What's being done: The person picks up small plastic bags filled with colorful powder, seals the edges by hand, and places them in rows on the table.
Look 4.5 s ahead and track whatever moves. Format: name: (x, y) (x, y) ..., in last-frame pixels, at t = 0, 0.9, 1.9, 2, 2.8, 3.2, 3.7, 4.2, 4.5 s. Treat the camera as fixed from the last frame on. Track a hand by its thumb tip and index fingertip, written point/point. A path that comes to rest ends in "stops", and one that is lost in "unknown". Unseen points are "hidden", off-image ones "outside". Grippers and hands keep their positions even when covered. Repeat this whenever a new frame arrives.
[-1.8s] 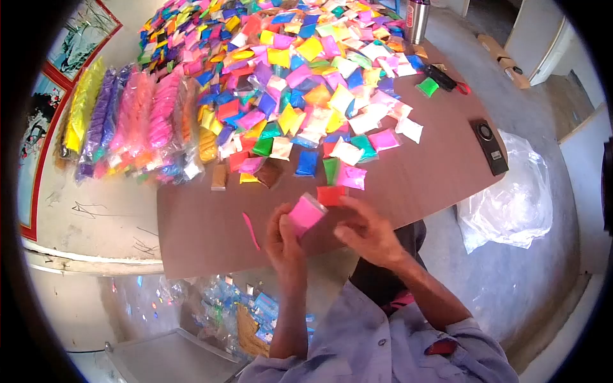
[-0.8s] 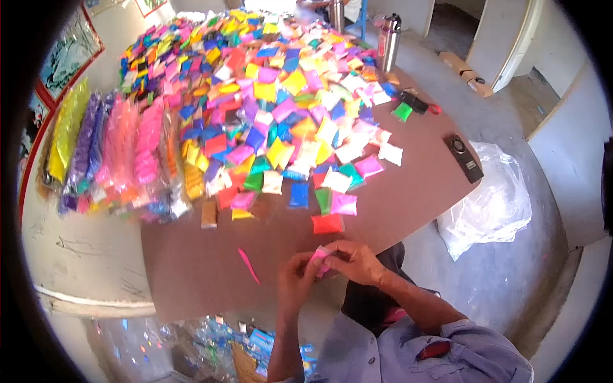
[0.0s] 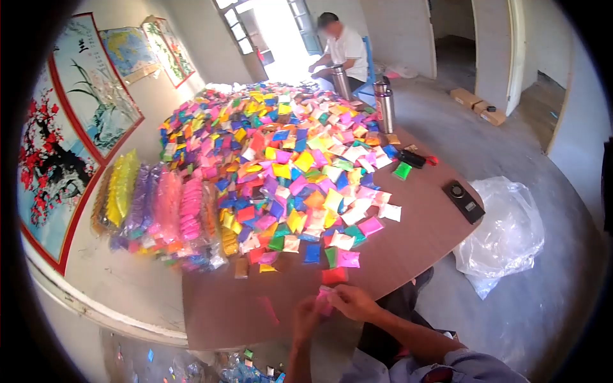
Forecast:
left hand: (322, 297)/(327, 302) (331, 300)/(334, 301) (331, 303)/(334, 302) (335, 302)/(335, 301) (327, 299)/(332, 299) (333, 299)/(334, 300) (326, 294)/(330, 296) stops

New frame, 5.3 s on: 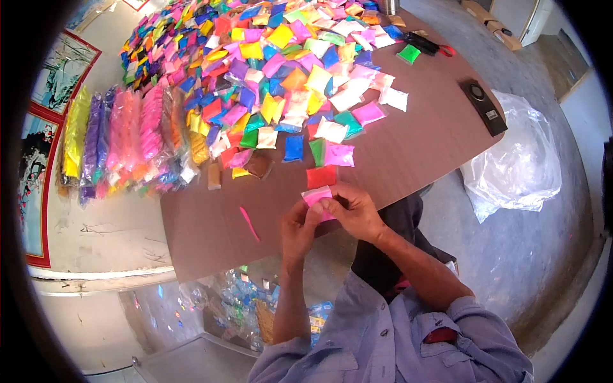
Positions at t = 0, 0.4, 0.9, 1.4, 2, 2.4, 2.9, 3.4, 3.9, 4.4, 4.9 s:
small plastic bag of pink powder: (319, 203) (316, 203) (315, 198) (302, 205) (303, 202) (339, 223) (384, 234) (381, 244) (376, 249) (361, 242) (352, 236)
left hand: (314, 204)/(320, 204) (314, 206)/(320, 200) (316, 206)/(321, 202) (296, 203)/(302, 197) (294, 202)/(298, 197) (335, 225)/(337, 215) (377, 229)/(378, 227) (370, 236)/(371, 233) (366, 243)/(365, 237) (357, 240)/(357, 234) (358, 244)/(361, 231)
right hand: (324, 202)/(320, 196) (325, 200)/(323, 197) (323, 200)/(319, 193) (333, 208)/(329, 194) outside (386, 242)/(386, 213) (391, 226)/(382, 217) (387, 230)/(381, 227) (377, 234)/(371, 228) (368, 233)/(365, 228) (361, 224)/(355, 224)

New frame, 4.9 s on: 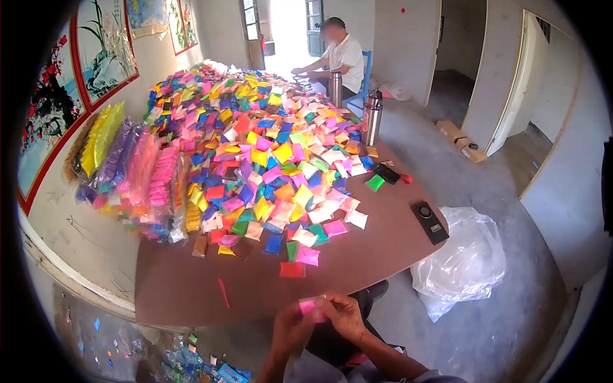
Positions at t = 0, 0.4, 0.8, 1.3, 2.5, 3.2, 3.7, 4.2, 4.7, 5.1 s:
small plastic bag of pink powder: (312, 308) (312, 307) (301, 303) (286, 295) (289, 293) (282, 292) (279, 293) (282, 294) (283, 289) (285, 285)
left hand: (317, 312)/(320, 305) (317, 313)/(318, 306) (304, 310)/(307, 306) (285, 295)/(289, 292) (286, 293)/(288, 295) (278, 291)/(281, 290) (271, 287)/(276, 286) (279, 289)/(282, 286) (283, 292)/(283, 288) (286, 291)/(285, 288)
right hand: (320, 301)/(316, 301) (319, 299)/(314, 298) (306, 295)/(301, 295) (289, 286)/(286, 284) (288, 285)/(284, 283) (288, 284)/(286, 283) (286, 289)/(286, 289) (287, 285)/(285, 285) (287, 284)/(286, 284) (291, 279)/(288, 276)

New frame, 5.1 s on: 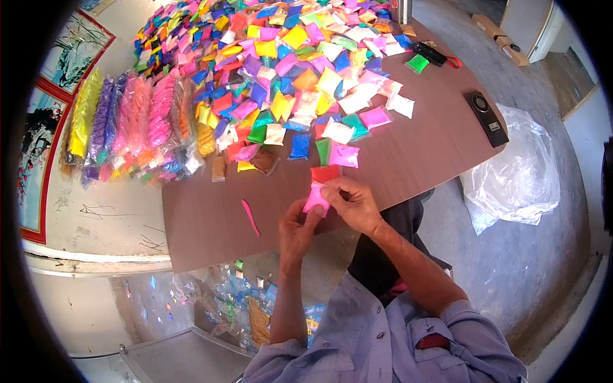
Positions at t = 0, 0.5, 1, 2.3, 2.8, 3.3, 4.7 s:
small plastic bag of pink powder: (318, 199) (313, 203) (315, 208) (318, 205) (321, 206) (318, 205) (317, 215)
left hand: (319, 208)/(318, 202) (319, 208)/(318, 201) (318, 208)/(316, 201) (320, 210)/(320, 206) (319, 209)/(321, 207) (308, 204)/(313, 202) (301, 204)/(308, 201)
right hand: (324, 192)/(320, 188) (322, 199)/(319, 194) (323, 202)/(319, 197) (323, 196)/(320, 193) (324, 197)/(320, 196) (322, 198)/(319, 195) (320, 199)/(319, 204)

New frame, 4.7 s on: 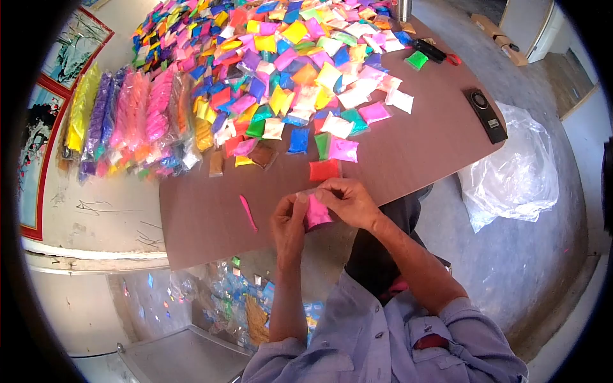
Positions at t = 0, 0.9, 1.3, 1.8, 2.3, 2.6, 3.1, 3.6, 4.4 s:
small plastic bag of pink powder: (316, 210) (317, 194) (319, 191) (313, 198) (316, 209) (318, 202) (320, 202) (319, 197) (313, 194)
left hand: (300, 198)/(306, 196) (310, 199)/(315, 197) (298, 193)/(312, 198) (306, 196)/(310, 192) (307, 197)/(310, 195) (313, 197)/(315, 194) stops
right hand: (319, 193)/(318, 198) (320, 180)/(319, 186) (321, 178)/(322, 183) (317, 190)/(316, 191) (315, 195)/(317, 198) (320, 191)/(321, 191) (323, 189)/(322, 190) (324, 186)/(324, 186) (319, 190)/(318, 184)

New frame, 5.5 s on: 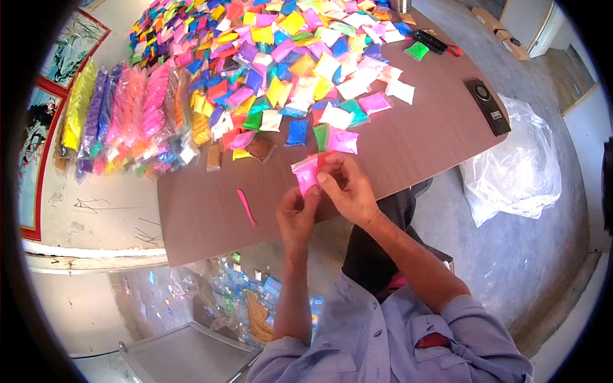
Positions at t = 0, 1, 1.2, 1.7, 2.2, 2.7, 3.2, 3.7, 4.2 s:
small plastic bag of pink powder: (306, 176) (316, 192) (318, 189) (320, 185) (320, 183) (319, 182) (317, 184) (320, 197) (320, 195)
left hand: (316, 190)/(318, 195) (308, 188)/(310, 186) (309, 187)/(311, 187) (315, 187)/(316, 186) (316, 189)/(317, 184) (319, 192)/(317, 183) (314, 191)/(314, 181) (306, 184)/(310, 183) (308, 182)/(310, 177)
right hand: (322, 174)/(326, 165) (321, 184)/(318, 179) (322, 181)/(320, 176) (322, 182)/(321, 173) (323, 181)/(322, 173) (323, 179)/(322, 172) (321, 181)/(319, 172) (321, 182)/(318, 183) (320, 177)/(321, 182)

